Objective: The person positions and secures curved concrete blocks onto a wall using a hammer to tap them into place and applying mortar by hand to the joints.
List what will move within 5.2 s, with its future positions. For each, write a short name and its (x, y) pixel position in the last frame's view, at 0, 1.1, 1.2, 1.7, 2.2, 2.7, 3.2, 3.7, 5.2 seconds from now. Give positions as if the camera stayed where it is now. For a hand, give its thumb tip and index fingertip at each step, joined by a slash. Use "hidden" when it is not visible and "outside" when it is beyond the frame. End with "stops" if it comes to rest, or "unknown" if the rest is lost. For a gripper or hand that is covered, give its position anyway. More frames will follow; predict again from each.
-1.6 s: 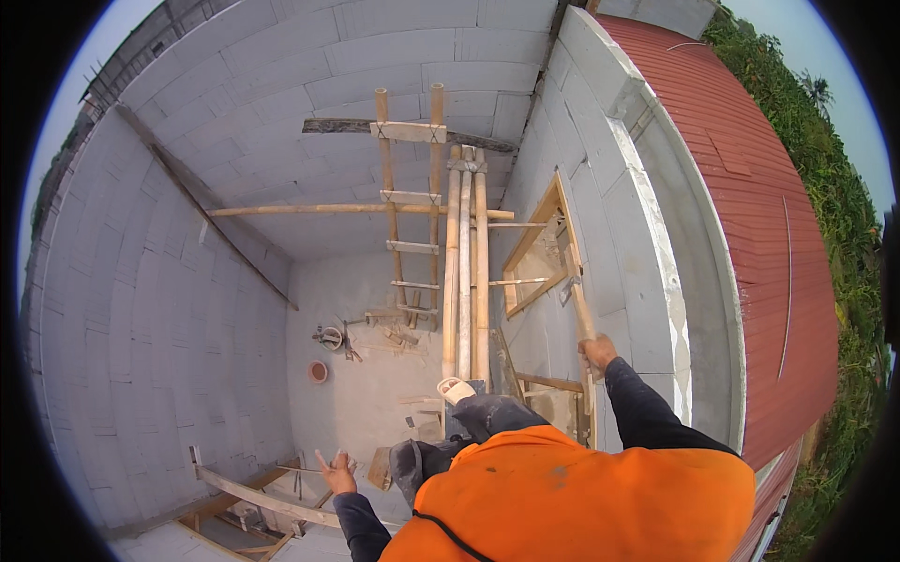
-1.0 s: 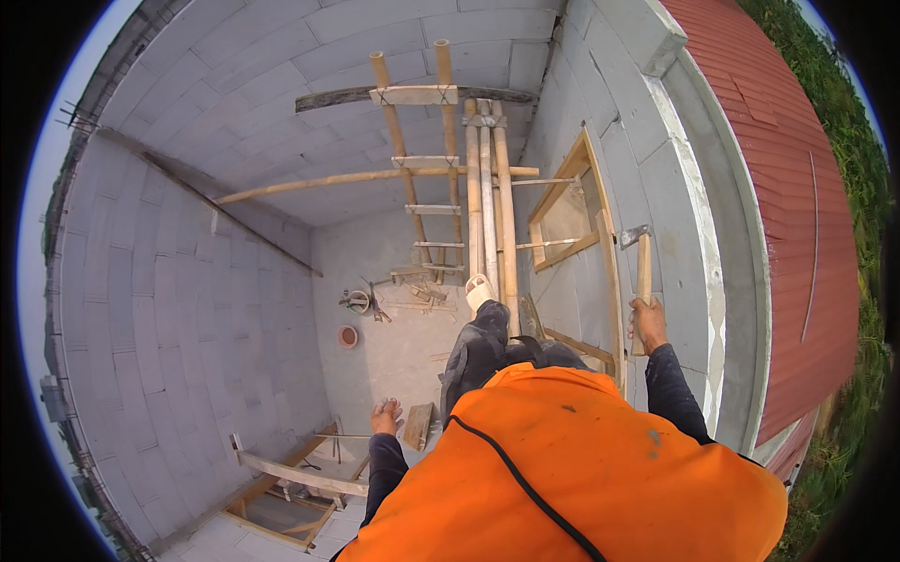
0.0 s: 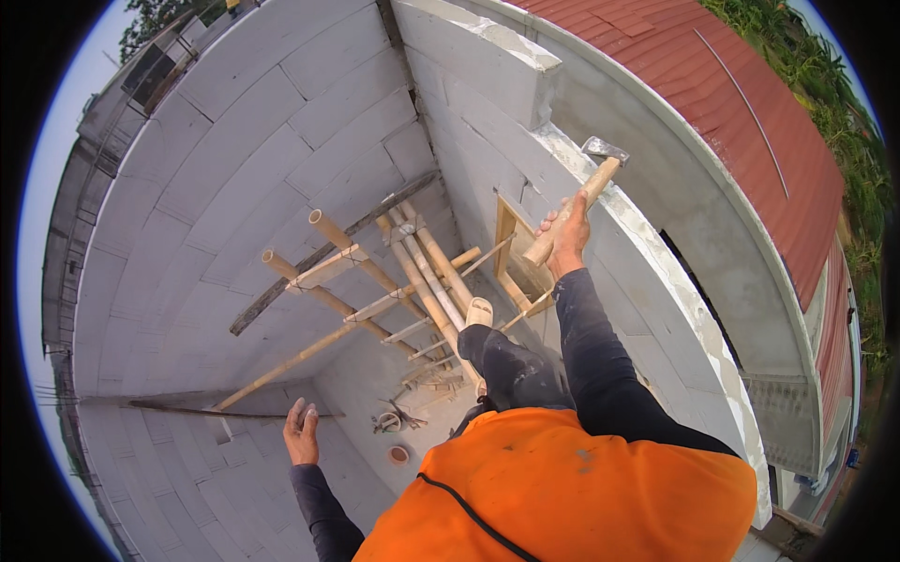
wooden-handled hatchet hammer: (579, 202) (538, 196) (537, 195) (588, 131) (590, 118) (607, 175) (605, 354) (571, 538) outside
white concrete block with mortar patches: (478, 59) (473, 38) (474, 31) (465, 42) (484, 56) (448, 95) (499, 304) (522, 409) outside
left hand: (312, 411)/(300, 398) (518, 90)/(551, 62) (522, 79)/(555, 50) (522, 102)/(557, 76) (426, 40)/(457, 18) (391, 88)/(414, 55) (421, 219)/(455, 204) (495, 289)/(544, 283) (658, 558)/outside
right hand: (584, 191)/(564, 204) (547, 195)/(526, 210) (549, 189)/(529, 203) (554, 125)/(583, 134) (545, 122)/(582, 125) (531, 201)/(590, 190) (527, 372)/(583, 380) (499, 527)/(551, 529) outside

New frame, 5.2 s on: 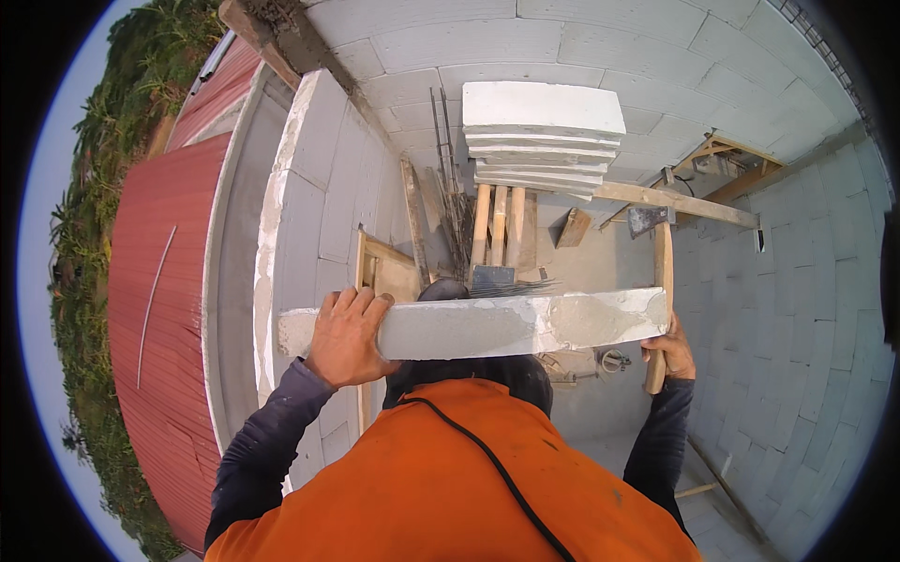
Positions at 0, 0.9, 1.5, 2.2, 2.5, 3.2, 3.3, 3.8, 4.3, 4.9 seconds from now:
wooden-handled hatchet hammer: (662, 288) (671, 130) (648, 107) (643, 99) (639, 96) (640, 124) (632, 121) (636, 121) (620, 231) (488, 129)
white concrete block with mortar patches: (478, 326) (544, 97) (548, 87) (546, 85) (540, 83) (539, 101) (531, 102) stops
left hand: (395, 356)/(389, 304) (498, 113)/(499, 87) (509, 93)/(507, 80) (510, 91)/(506, 74) (510, 83)/(506, 76) (446, 102)/(450, 115) (447, 105)/(449, 117) (444, 111)/(446, 120) (328, 172)/(298, 158) (298, 187)/(268, 197)
right hand: (643, 341)/(648, 299) (663, 145)/(663, 140) (639, 109)/(640, 115) (631, 91)/(637, 99) (628, 86)/(634, 94) (630, 108)/(640, 128) (618, 109)/(633, 126) (626, 111)/(633, 124) (607, 238)/(610, 246) (486, 142)/(505, 136)

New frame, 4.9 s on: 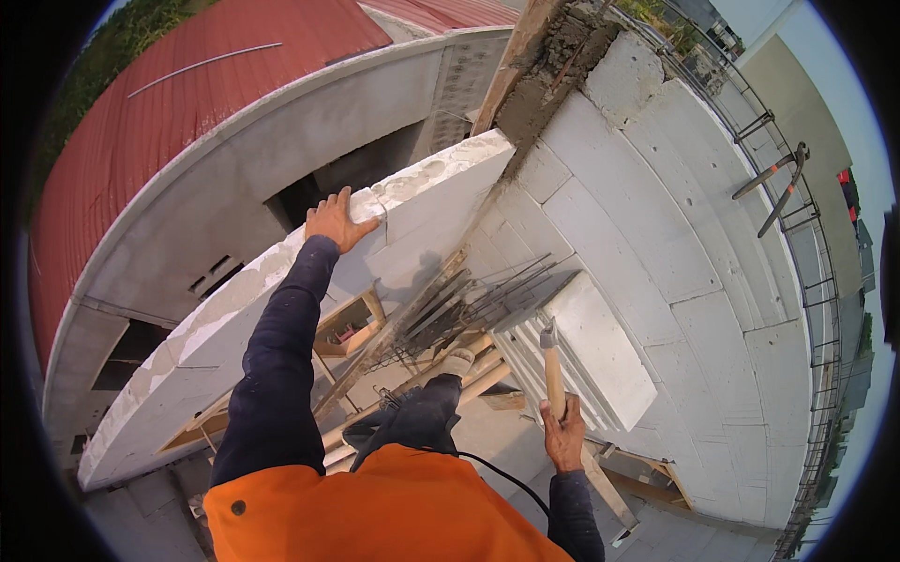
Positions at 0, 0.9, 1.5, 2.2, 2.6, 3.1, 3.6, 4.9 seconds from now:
wooden-handled hatchet hammer: (555, 386) (520, 169) (549, 136) (565, 136) (567, 131) (572, 146) (571, 153) (532, 198)
left hand: (376, 223)/(345, 189) (367, 236)/(337, 200) (368, 236)/(339, 201) (365, 237)/(339, 202) (367, 234)/(342, 198) (370, 235)/(340, 202) (369, 244)/(343, 206) (380, 245)/(346, 205)
right hand: (544, 401)/(558, 400) (520, 171)/(540, 167) (546, 144)/(564, 159) (559, 134)/(575, 157) (562, 126)/(576, 150) (562, 152)/(573, 165) (561, 158)/(574, 177) (531, 190)/(525, 215)

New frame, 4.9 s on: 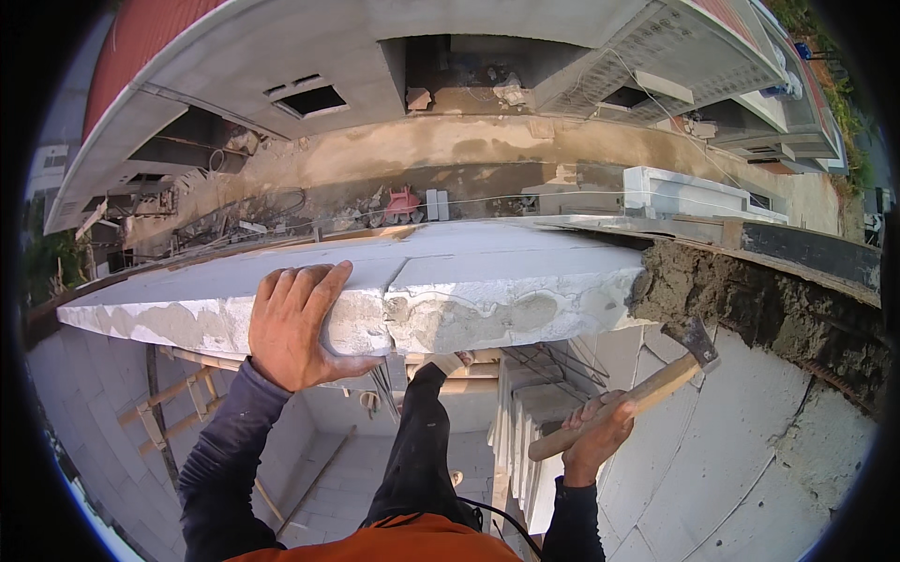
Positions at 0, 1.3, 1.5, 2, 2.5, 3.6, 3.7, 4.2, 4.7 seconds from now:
wooden-handled hatchet hammer: (630, 400) (642, 377) (657, 387) (656, 389) (655, 365) (645, 357) (627, 364) (694, 402) (709, 410)
left hand: (373, 359)/(345, 263) (350, 337)/(336, 253) (352, 335)/(334, 253) (358, 331)/(335, 249) (360, 325)/(339, 246) (365, 322)/(343, 242) stops
right hand: (637, 401)/(605, 402) (628, 370)/(618, 382) (632, 380)/(629, 389) (657, 371)/(634, 380) (652, 350)/(635, 351) (640, 335)/(629, 345) (622, 351)/(619, 356) (683, 397)/(668, 393) (704, 398)/(686, 395)

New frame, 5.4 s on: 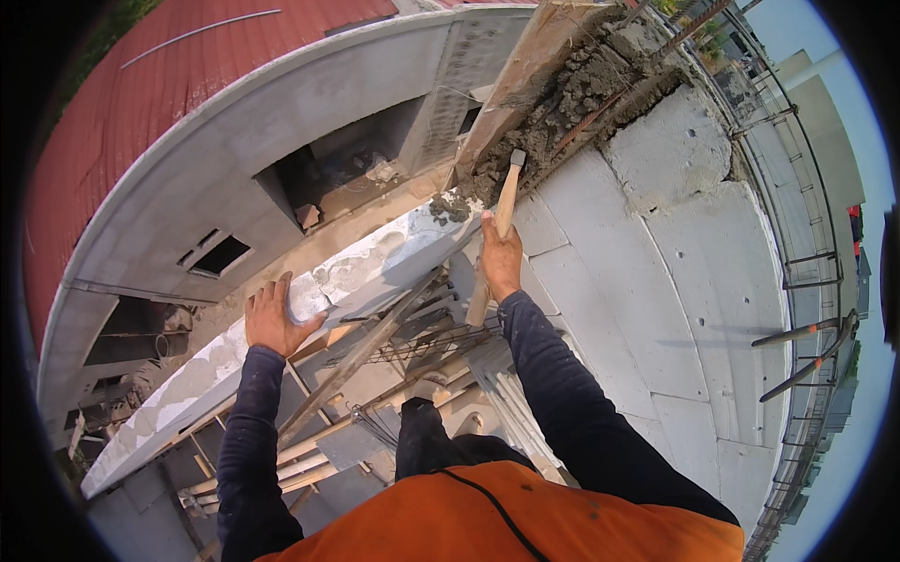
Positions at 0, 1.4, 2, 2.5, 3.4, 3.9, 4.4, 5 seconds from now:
wooden-handled hatchet hammer: (499, 229) (422, 262) (501, 255) (537, 253) (526, 246) (508, 254) (475, 240) (495, 256)
right hand: (478, 220)/(483, 237) (406, 258)/(425, 261) (489, 261)/(501, 266) (528, 243)/(521, 266) (529, 227)/(516, 259) (499, 246)/(498, 252) (464, 222)/(460, 234) (493, 243)/(487, 261)

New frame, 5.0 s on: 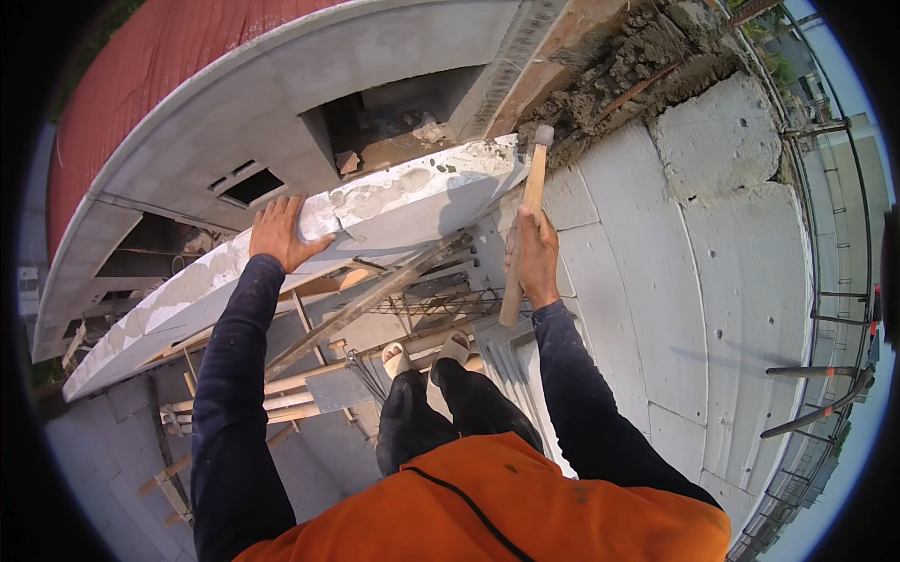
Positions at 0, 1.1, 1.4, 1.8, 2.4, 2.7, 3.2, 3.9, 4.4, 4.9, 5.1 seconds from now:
wooden-handled hatchet hammer: (530, 218) (548, 222) (541, 195) (475, 221) (492, 329) (293, 317) (146, 302) (118, 323) (95, 380) (59, 413) (59, 398)
left hand: (325, 241)/(299, 198) (330, 241)/(305, 194) (333, 239)/(308, 194) (317, 239)/(286, 197) (392, 522)/(410, 521) (365, 488)/(370, 492) (302, 515)/(311, 512) (161, 547)/(159, 540) unknown
right hand: (530, 203)/(520, 222) (564, 192)/(540, 216) (535, 176)/(532, 194) (468, 186)/(464, 210) (489, 346)/(493, 333) (299, 333)/(293, 315) (147, 316)/(145, 297) (118, 335)/(118, 315) (93, 386)/(96, 373) unknown

